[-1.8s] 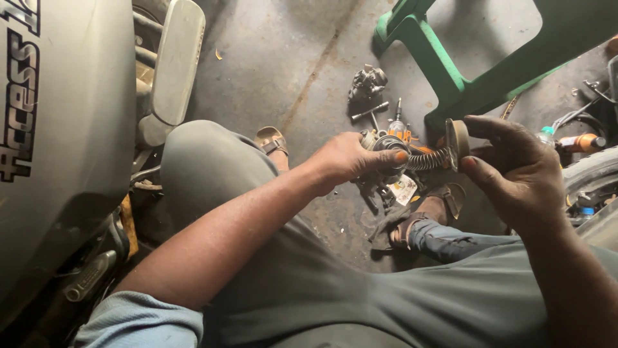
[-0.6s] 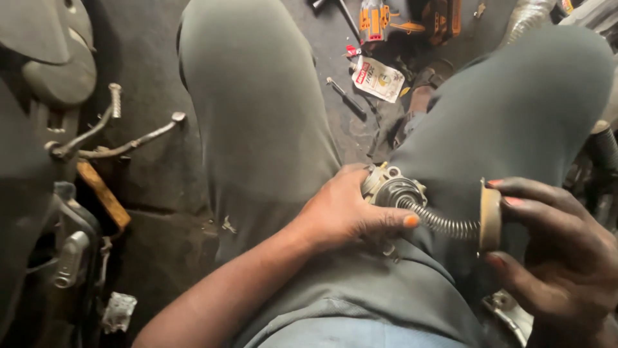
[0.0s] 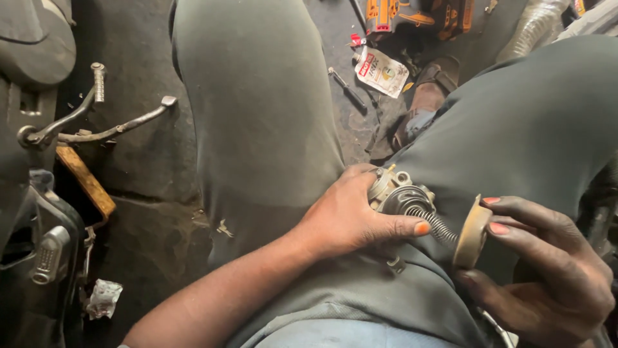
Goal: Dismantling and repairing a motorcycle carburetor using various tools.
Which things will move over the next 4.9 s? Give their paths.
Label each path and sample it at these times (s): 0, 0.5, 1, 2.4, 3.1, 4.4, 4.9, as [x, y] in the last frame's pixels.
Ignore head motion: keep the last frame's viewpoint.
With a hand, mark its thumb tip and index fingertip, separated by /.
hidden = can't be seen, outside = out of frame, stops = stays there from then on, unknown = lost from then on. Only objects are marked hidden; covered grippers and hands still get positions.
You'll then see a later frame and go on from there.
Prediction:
metal carburetor body: [400, 201] [399, 197] [401, 196] [394, 191] [394, 193] [393, 187] [392, 187]
round carburetor top cap: [472, 235] [469, 230] [455, 229] [424, 211] [423, 208] [414, 206] [413, 205]
long coil spring: [435, 223] [436, 220] [432, 217] [410, 197] hidden hidden hidden
left hand: [423, 229]/[406, 198] [420, 222]/[409, 192] [422, 216]/[406, 194] [412, 214]/[394, 179] [394, 181]/[387, 194] [410, 212]/[394, 181] [409, 204]/[398, 182]
right hand: [458, 272]/[498, 222] [453, 254]/[496, 212] [439, 258]/[479, 216] [413, 243]/[443, 196] [406, 235]/[444, 188] [396, 235]/[430, 184] [409, 234]/[432, 181]

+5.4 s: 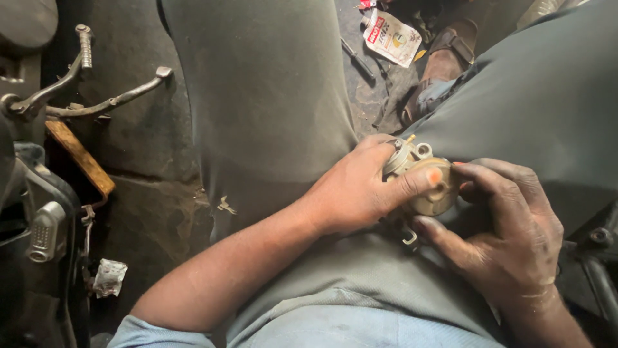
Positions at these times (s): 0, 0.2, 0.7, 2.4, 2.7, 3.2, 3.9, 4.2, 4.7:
metal carburetor body: [409, 168] [408, 166] [395, 175] outside outside outside outside outside outside
round carburetor top cap: [431, 188] [429, 185] [418, 170] hidden hidden hidden outside outside outside
left hand: [431, 178]/[413, 163] [435, 196]/[411, 162] [417, 168]/[412, 174] outside unknown
right hand: [419, 218]/[461, 165] [420, 218]/[456, 161] [418, 212]/[452, 141] unknown

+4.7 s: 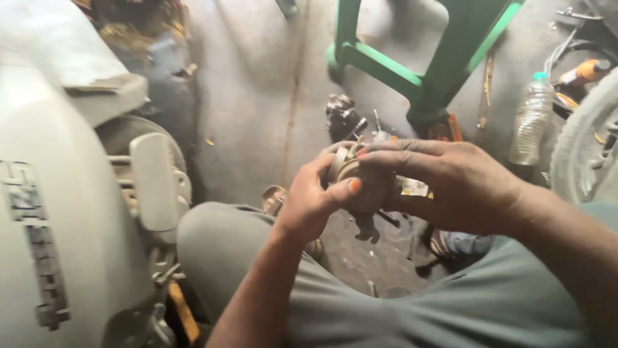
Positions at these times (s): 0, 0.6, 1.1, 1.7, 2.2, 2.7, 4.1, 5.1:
metal carburetor body: [359, 179] [350, 163] [337, 157] [266, 120] [239, 133] [235, 118] [362, 169] [365, 157]
round carburetor top cap: [367, 186] [349, 173] [336, 166] [251, 117] [226, 128] [228, 115] [363, 168] [371, 162]
left hand: [354, 182]/[364, 149] [341, 176]/[348, 148] [330, 166]/[334, 135] [229, 121]/[251, 106] [207, 134]/[223, 139] [210, 116]/[229, 117] [353, 161]/[363, 152] [370, 160]/[365, 145]
right hand: [390, 206]/[365, 157] [380, 190]/[380, 151] [366, 179]/[360, 143] [397, 156]/[395, 143] [363, 226]/[364, 228] [338, 211]/[339, 208] [422, 138]/[415, 135] [399, 149]/[398, 153]

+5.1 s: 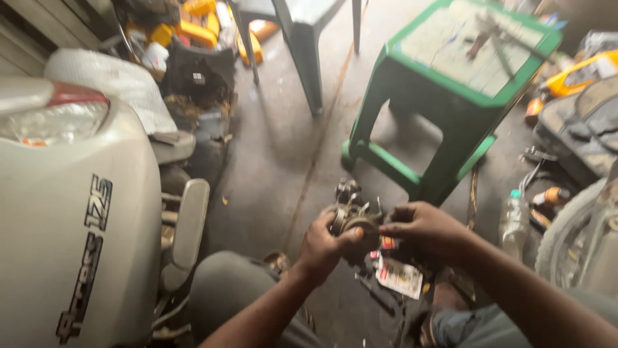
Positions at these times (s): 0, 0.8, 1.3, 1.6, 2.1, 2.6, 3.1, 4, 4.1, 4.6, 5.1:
metal carburetor body: [355, 230] [344, 235] [346, 231] [348, 230] [361, 228] [367, 217] [369, 216] [367, 211] [370, 217] [329, 206] [302, 192]
round carburetor top cap: [359, 235] [343, 227] [346, 223] [348, 221] [362, 215] [370, 207] [373, 209] [373, 205] [372, 205] [328, 196] [301, 187]
black-handled screwdriver: [377, 295] [377, 295] [377, 295] [377, 295] [377, 295] [377, 295] [377, 295] [377, 295] [377, 295] [377, 295] [389, 275]
left hand: [359, 232]/[357, 222] [335, 217]/[347, 225] [335, 215]/[345, 224] [338, 215]/[349, 223] [353, 210]/[365, 211] [364, 205]/[375, 208] [365, 205]/[377, 209] [363, 202]/[370, 206] [362, 200]/[370, 202] [317, 193]/[328, 193] [291, 187]/[302, 185]
right hand: [382, 228]/[382, 233] [386, 239]/[374, 235] [379, 255]/[372, 255] [377, 236]/[369, 239] [387, 232]/[383, 224] [366, 232]/[368, 221] [368, 235]/[367, 225] [371, 242]/[368, 227] [382, 225]/[380, 210] [385, 222]/[388, 216] [390, 283]/[399, 290]

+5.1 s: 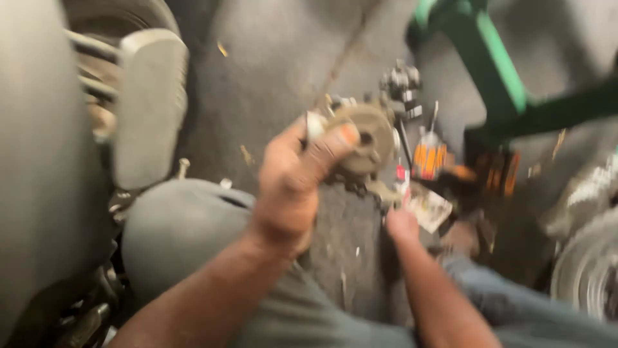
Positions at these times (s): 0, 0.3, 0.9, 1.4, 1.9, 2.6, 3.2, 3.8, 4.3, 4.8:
metal carburetor body: [359, 150] [378, 157] [419, 224] [428, 242] [432, 242] [426, 237] [426, 238] [428, 239] [432, 233] [425, 221]
round carburetor top cap: [360, 139] [377, 149] [427, 212] [436, 233] [439, 234] [435, 230] [435, 230] [436, 232] [451, 233] [436, 223]
black-handled screwdriver: [433, 263] [486, 267] outside [576, 286] [581, 288] [578, 291] [572, 287] [559, 274] [552, 257] [546, 243]
left hand: [343, 139]/[360, 129] [364, 147]/[378, 135] [418, 203]/[425, 207] [436, 225]/[437, 227] [437, 229]/[435, 222] [436, 226]/[421, 218] [433, 227]/[417, 220] [434, 227]/[426, 223] [451, 229]/[441, 224] [440, 220]/[435, 213]
right hand: [390, 211]/[396, 219] [374, 207]/[381, 196] outside outside [603, 312]/outside [603, 309]/outside [600, 307]/outside [564, 289]/outside unknown

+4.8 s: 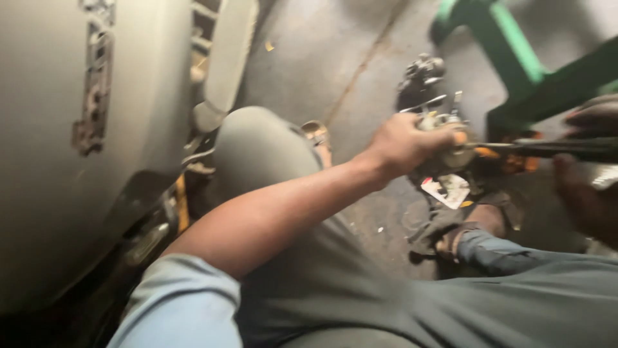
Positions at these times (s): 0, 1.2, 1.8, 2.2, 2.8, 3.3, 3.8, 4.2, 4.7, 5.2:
metal carburetor body: [446, 145] [425, 155] [426, 156] [425, 156] [425, 157] [422, 155] [422, 154] [420, 152] [417, 150] [413, 144]
round carburetor top cap: [456, 146] [435, 148] [434, 148] [434, 147] [434, 148] [431, 148] [430, 146] [430, 146] [427, 143] [423, 145]
black-handled screwdriver: [546, 148] [516, 148] [512, 148] [515, 147] [510, 147] [512, 147] [496, 146] [494, 146] [503, 145] [478, 152]
left hand: [458, 137]/[455, 143] [436, 138]/[431, 151] [438, 137]/[430, 149] [436, 137]/[429, 150] [436, 138]/[427, 151] [434, 137]/[426, 149] [433, 136]/[425, 145] [433, 136]/[425, 146] [432, 134]/[421, 141] [430, 135]/[417, 139]
right hand: [558, 144]/[579, 128] [517, 163]/[530, 138] [517, 154]/[540, 120] [514, 157]/[534, 126] [496, 150]/[524, 121] [506, 154]/[528, 120] [501, 148]/[517, 122] [506, 148]/[522, 124] [507, 162]/[508, 139] [482, 169]/[496, 160]

